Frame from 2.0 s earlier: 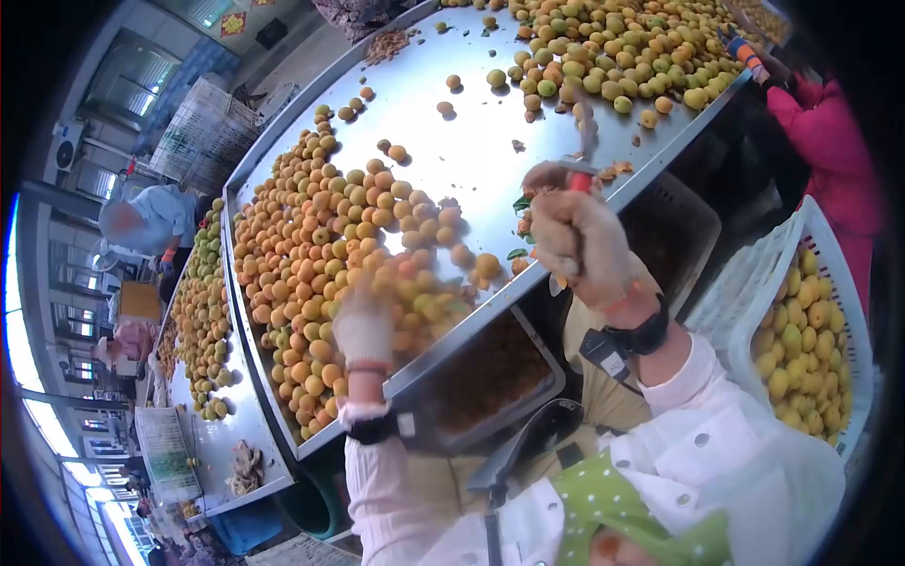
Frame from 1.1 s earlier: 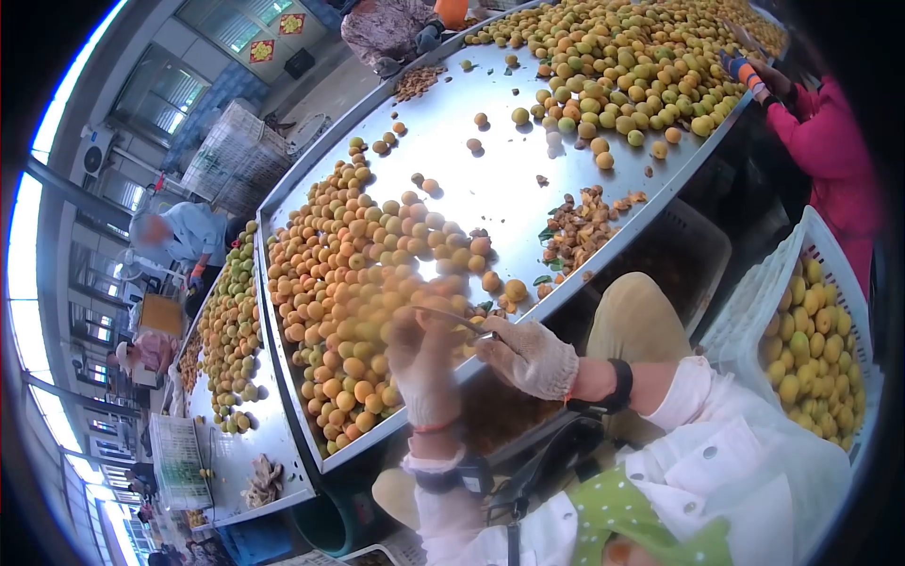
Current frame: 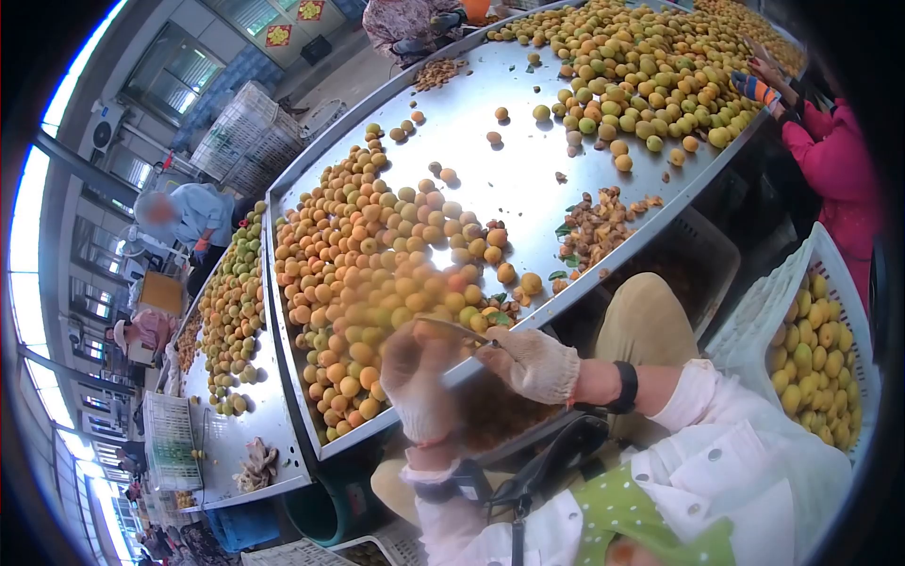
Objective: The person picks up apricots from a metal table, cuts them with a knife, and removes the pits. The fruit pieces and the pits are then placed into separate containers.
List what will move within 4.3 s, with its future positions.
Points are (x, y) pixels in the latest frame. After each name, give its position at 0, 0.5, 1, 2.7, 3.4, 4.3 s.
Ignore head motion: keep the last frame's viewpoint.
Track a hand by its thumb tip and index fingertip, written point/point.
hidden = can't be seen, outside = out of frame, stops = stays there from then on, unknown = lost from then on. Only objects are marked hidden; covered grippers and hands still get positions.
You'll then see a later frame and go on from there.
curved knife with red handle: (481, 338) (483, 328) (498, 293) (593, 201) (583, 219) (516, 263)
yellow-green apricot: (424, 334) (450, 309) (473, 285) (527, 303) hidden hidden
left hand: (436, 339)/(427, 322) (438, 318)/(457, 299) (472, 287)/(488, 271) (539, 300)/(498, 264) (523, 287)/(520, 277) (477, 263)/(488, 252)
right hand: (486, 358)/(484, 355) (481, 353)/(473, 327) (489, 318)/(497, 323) (560, 217)/(554, 206) (548, 229)/(545, 222) (517, 264)/(517, 256)

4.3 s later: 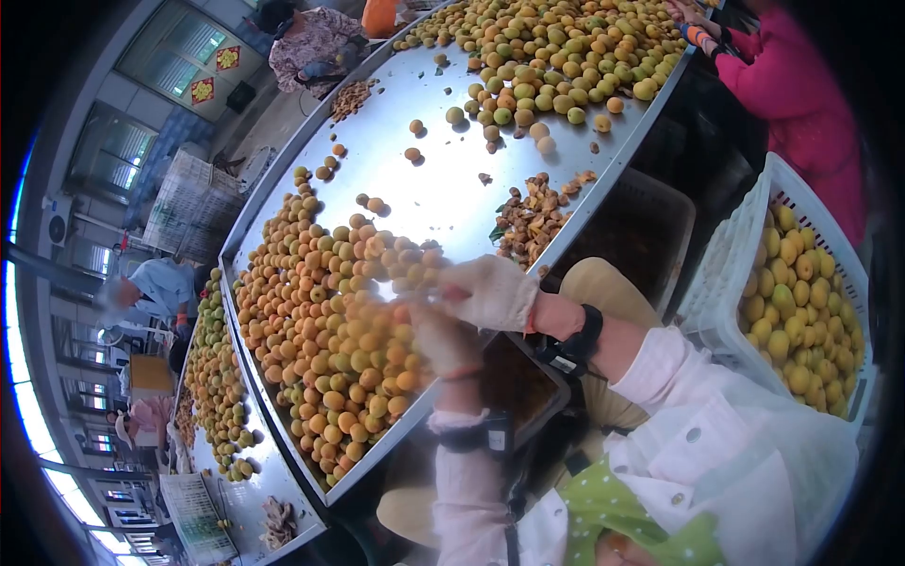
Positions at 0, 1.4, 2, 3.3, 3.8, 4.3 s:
curved knife with red handle: (441, 290) (537, 195) (448, 258) (446, 296) hidden hidden
left hand: (409, 296)/(419, 280) (457, 336)/(450, 324) (372, 307)/(408, 293) (389, 306)/(430, 278) (391, 305)/(440, 278) (435, 311)/(419, 288)
right hand: (442, 292)/(442, 283) (513, 195)/(509, 210) (446, 280)/(445, 283) (438, 339)/(428, 318) (445, 338)/(434, 321) (448, 318)/(450, 333)

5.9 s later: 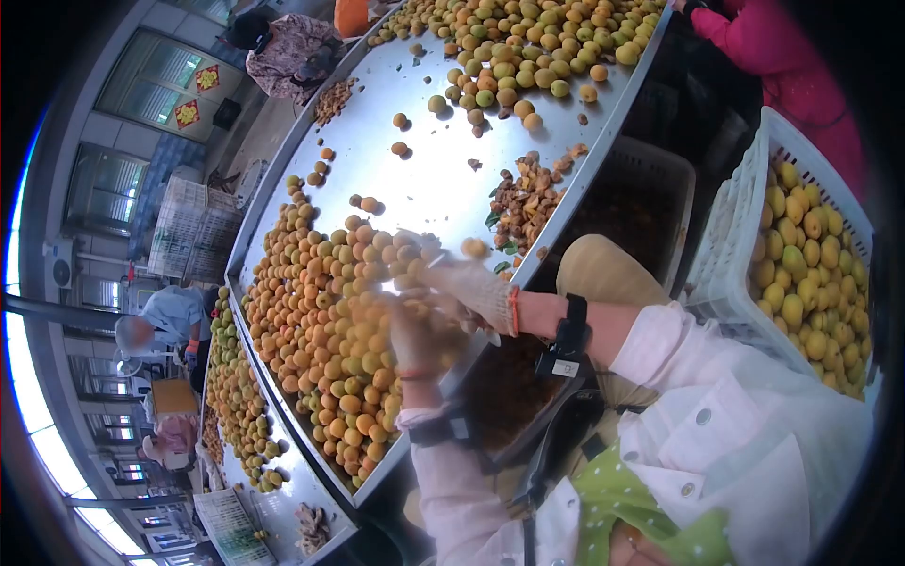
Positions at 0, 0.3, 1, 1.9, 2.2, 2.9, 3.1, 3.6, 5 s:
curved knife with red handle: (417, 249) (480, 198) (479, 213) (539, 162) (484, 144) (513, 134) (517, 138) (492, 161) (412, 325)
yellow-orange apricot: (420, 294) (445, 318) hidden (476, 245) (462, 248) hidden hidden hidden hidden
left hand: (414, 298)/(416, 286) (432, 311)/(425, 295) (483, 304)/(443, 298) (424, 228)/(475, 230) (473, 241)/(472, 245) (473, 215)/(462, 212) (493, 322)/(494, 312) (437, 258)/(428, 250) (371, 324)/(383, 311)
right hand: (422, 274)/(435, 290) (453, 203)/(451, 219) (452, 226)/(445, 224) (507, 154)/(520, 173) (469, 154)/(474, 153) (484, 161)/(483, 152) (488, 161)/(490, 154) (474, 166)/(479, 170) (415, 339)/(413, 322)

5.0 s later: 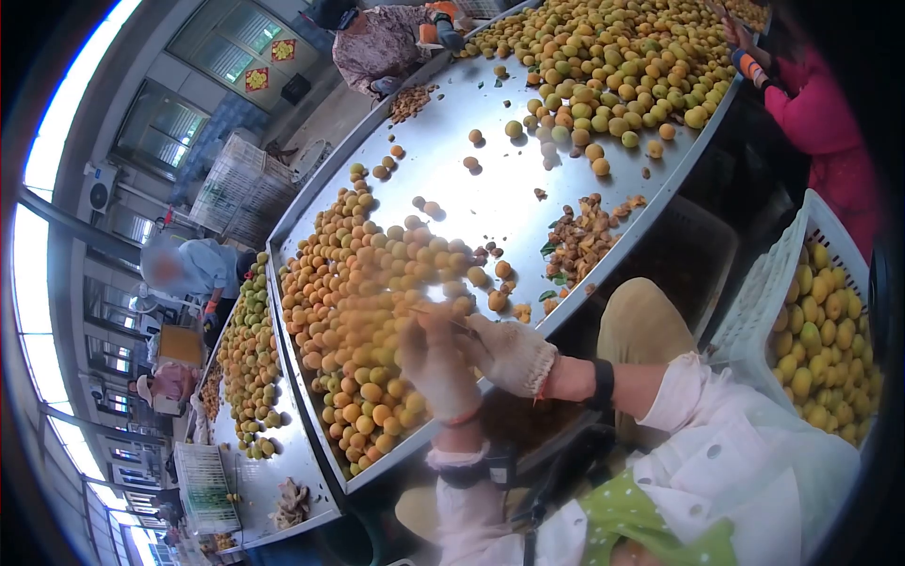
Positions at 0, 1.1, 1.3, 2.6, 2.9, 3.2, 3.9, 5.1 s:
curved knife with red handle: (464, 327) (482, 294) (491, 286) (554, 226) (547, 229) (579, 220) (618, 192) (561, 213)
orange apricot: (428, 316) (456, 299) (454, 307) (511, 317) hidden hidden hidden hidden
left hand: (433, 315)/(444, 307) (449, 298)/(471, 288) (440, 308)/(474, 281) (521, 316)/(487, 289) (528, 300)/(507, 284) (503, 273)/(517, 276) (559, 165)/(544, 156) (454, 306)/(454, 297)
right hand: (465, 340)/(464, 324) (472, 324)/(485, 330) (467, 318)/(488, 334) (523, 233)/(517, 245) (518, 239)/(518, 251) (554, 209)/(564, 238) (598, 174)/(583, 183) (535, 203)/(523, 216)

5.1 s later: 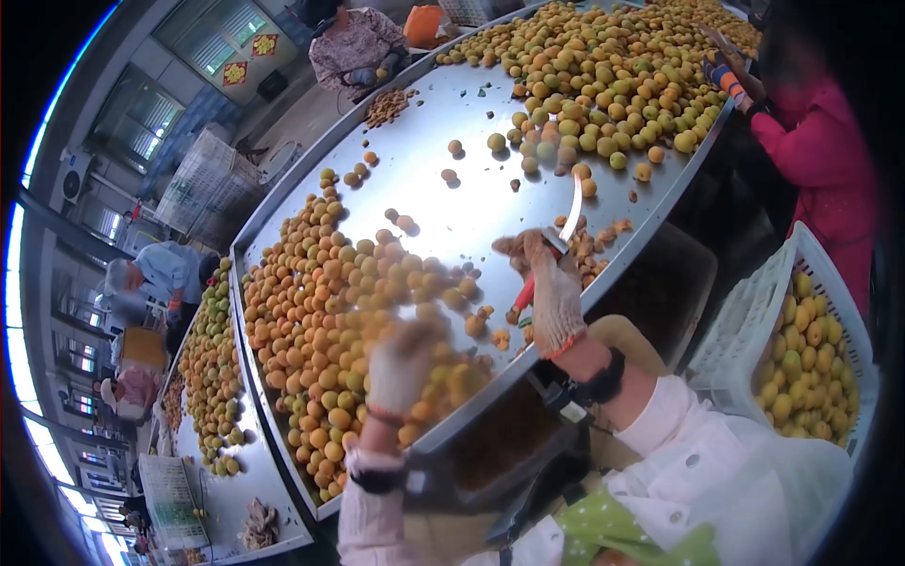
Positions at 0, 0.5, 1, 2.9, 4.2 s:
curved knife with red handle: (557, 243) (555, 223) (531, 230) hidden hidden
yellow-orange apricot: hidden hidden hidden (443, 341) (451, 308)
left hand: (433, 337)/(433, 327) (417, 222)/(409, 220) (406, 267)/(418, 247) (445, 348)/(449, 331) (427, 296)/(467, 292)
right hand: (531, 231)/(514, 243) (527, 220)/(528, 217) (510, 247)/(506, 244) (465, 370)/(473, 385) (472, 321)/(488, 351)

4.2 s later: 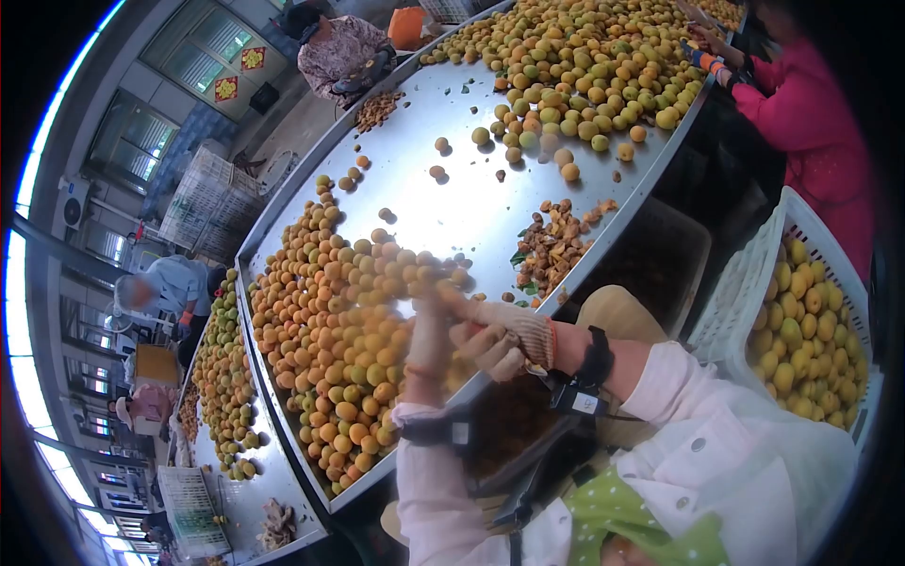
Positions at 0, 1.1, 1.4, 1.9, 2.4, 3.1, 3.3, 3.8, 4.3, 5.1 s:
curved knife with red handle: hidden (501, 236) (546, 234) (538, 278) (574, 203) (613, 182) (610, 182) (455, 354) (487, 293) (474, 268)
yellow-orange apricot: (440, 296) (478, 322) (489, 329) (493, 309) (496, 290) hidden hidden hidden hidden hidden
orange apricot piece: hidden hidden hidden hidden hidden hidden hidden (434, 395) (515, 438) hidden
left hand: (415, 285)/(455, 280) (428, 300)/(450, 306) (496, 327)/(456, 299) (525, 323)/(481, 300) (456, 272)/(504, 276) (525, 278)/(505, 277) (496, 337)/(497, 337) (428, 407)/(429, 390) (506, 445)/(500, 428) (429, 306)/(418, 289)
right hand: (456, 304)/(470, 331) (481, 245)/(484, 269) (516, 232)/(512, 249) (498, 278)/(491, 292) (557, 194)/(558, 211) (597, 159)/(587, 188) (592, 163)/(583, 196) (439, 371)/(452, 376) (483, 302)/(491, 292) (467, 285)/(474, 281)

